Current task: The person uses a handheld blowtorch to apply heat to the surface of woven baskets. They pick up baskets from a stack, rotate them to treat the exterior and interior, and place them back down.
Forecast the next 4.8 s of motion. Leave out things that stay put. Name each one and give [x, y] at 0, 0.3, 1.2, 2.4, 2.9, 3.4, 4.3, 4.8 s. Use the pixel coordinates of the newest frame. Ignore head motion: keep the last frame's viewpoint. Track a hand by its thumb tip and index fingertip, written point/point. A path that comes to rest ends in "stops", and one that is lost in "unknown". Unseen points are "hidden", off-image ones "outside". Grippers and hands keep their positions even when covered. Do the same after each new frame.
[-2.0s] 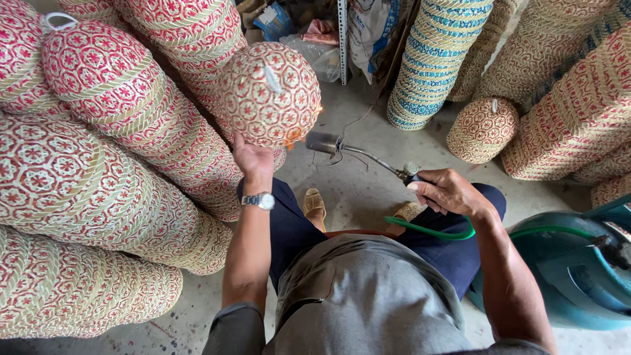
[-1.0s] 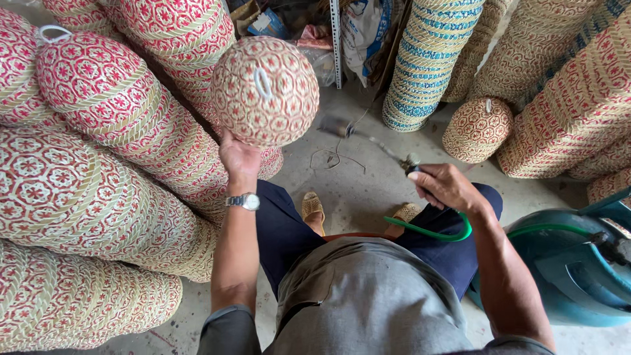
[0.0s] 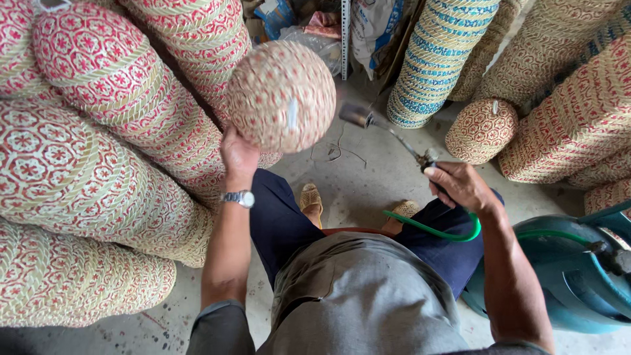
gas blowtorch with green hose: [399, 141] [367, 153] [391, 146] [411, 115] [411, 121] [407, 114] [398, 141] [357, 129]
red-patterned woven basket: [281, 97] [292, 104] [280, 102] [3, 140] [0, 141] outside hidden hidden
left hand: [230, 121]/[244, 107] [259, 123]/[269, 119] [246, 127]/[253, 115] outside unknown
right hand: [427, 171]/[432, 189] [404, 184]/[416, 200] [421, 175]/[429, 191] [432, 159]/[433, 176] [431, 162]/[433, 178] [424, 156]/[425, 174] [379, 196]/[399, 170] [461, 172]/[474, 166]

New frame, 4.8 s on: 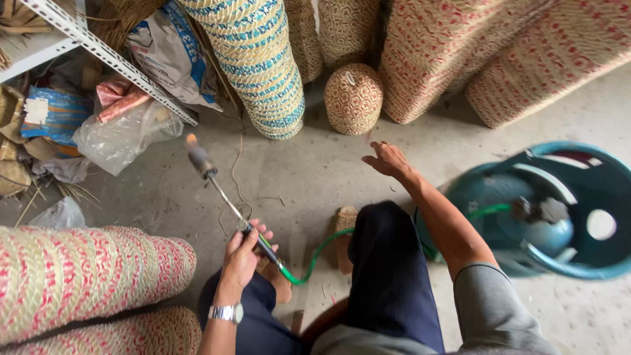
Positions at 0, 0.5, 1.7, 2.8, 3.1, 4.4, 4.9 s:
gas blowtorch with green hose: [232, 207] [237, 207] [229, 210] [279, 168] [271, 174] [251, 175] [254, 231]
red-patterned woven basket: hidden hidden hidden [265, 194] [253, 201] [225, 190] [148, 192]
short stack of nested woven baskets: [353, 99] [357, 91] [339, 176] [309, 181] [323, 175] stops
left hand: [254, 233]/[258, 224] [254, 235]/[260, 229] [249, 232]/[254, 226] [272, 205]/[261, 195] [272, 206]/[246, 206] [205, 210]/[207, 215] [141, 241]/[142, 237]
right hand: [364, 160]/[371, 143] [346, 93]/[355, 65] [350, 155]/[347, 157] [298, 208]/[302, 210] [291, 215]/[300, 216] [275, 212]/[286, 213] [296, 260]/[312, 267]

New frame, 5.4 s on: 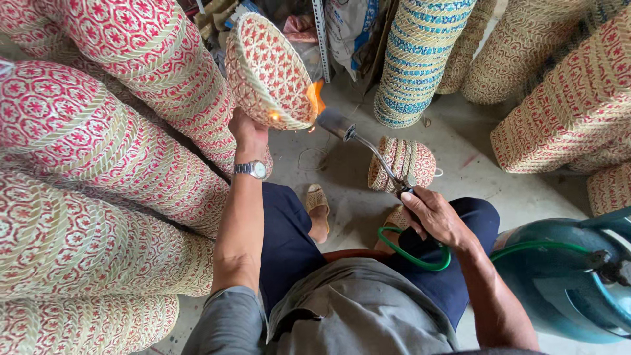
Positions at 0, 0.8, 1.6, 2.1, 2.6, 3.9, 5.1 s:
gas blowtorch with green hose: [378, 156] [412, 142] [394, 145] [390, 133] [407, 140] [395, 129] [348, 167]
red-patterned woven basket: [269, 73] [285, 96] [275, 107] [270, 111] [269, 144] [295, 140] [314, 139]
left hand: [241, 102]/[246, 96] [253, 105]/[262, 91] [226, 96]/[230, 103] [211, 86]/[213, 87] [226, 112]/[230, 116] [272, 162]/[289, 145] [295, 179]/[291, 164]
right hand: [403, 193]/[408, 214] [433, 177]/[430, 198] [430, 190]/[438, 209] [430, 175]/[440, 193] [449, 178]/[456, 199] [394, 183]/[407, 196] [372, 206]/[377, 192]

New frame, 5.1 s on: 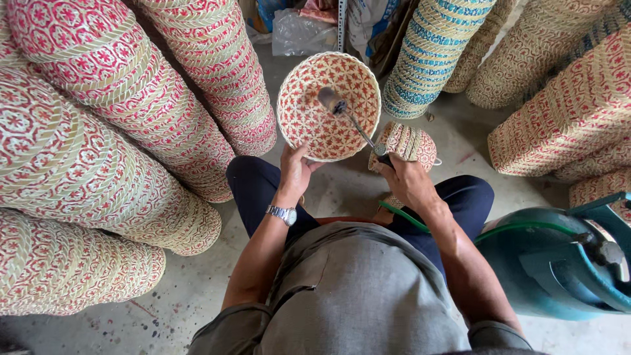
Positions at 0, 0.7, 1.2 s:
gas blowtorch with green hose: [361, 131] [363, 150] [355, 137]
red-patterned woven basket: [328, 106] [275, 75] [297, 93]
left hand: [305, 143]/[302, 129] [273, 129]/[251, 116] [292, 140]/[272, 128]
right hand: [379, 170]/[385, 158] [391, 187]/[399, 183] [378, 172]/[387, 169]

